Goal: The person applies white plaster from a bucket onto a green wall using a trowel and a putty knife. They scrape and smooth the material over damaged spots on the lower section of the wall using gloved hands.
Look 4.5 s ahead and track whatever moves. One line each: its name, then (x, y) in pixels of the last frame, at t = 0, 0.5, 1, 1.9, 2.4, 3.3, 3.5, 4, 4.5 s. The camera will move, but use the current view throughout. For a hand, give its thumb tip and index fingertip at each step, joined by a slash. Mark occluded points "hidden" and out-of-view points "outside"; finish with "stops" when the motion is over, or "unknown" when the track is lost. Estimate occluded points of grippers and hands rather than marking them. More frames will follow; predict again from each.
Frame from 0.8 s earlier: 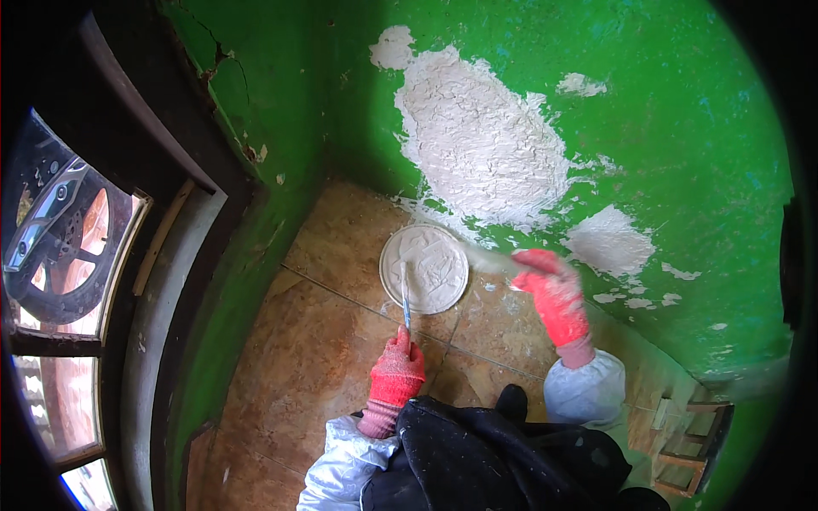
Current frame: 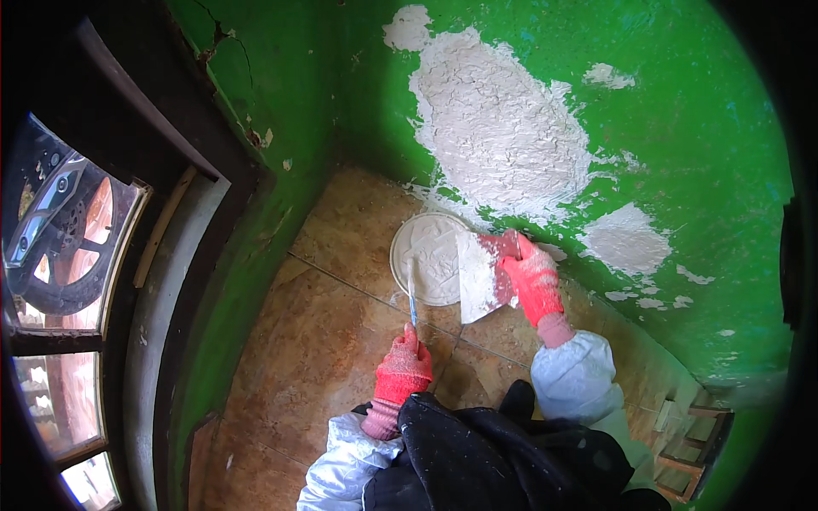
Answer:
wide red plastic scraper: (486, 273) (454, 256) (459, 252) (463, 265) (439, 297) (446, 300) (459, 297) (550, 196) (551, 184)
right hand: (506, 259)/(511, 238) (470, 237)/(469, 210) (468, 233)/(458, 209) (481, 238)/(483, 218) (463, 282)/(466, 262) (474, 292)/(459, 278) (496, 289)/(481, 275) (557, 220)/(548, 220) (556, 216)/(550, 213)

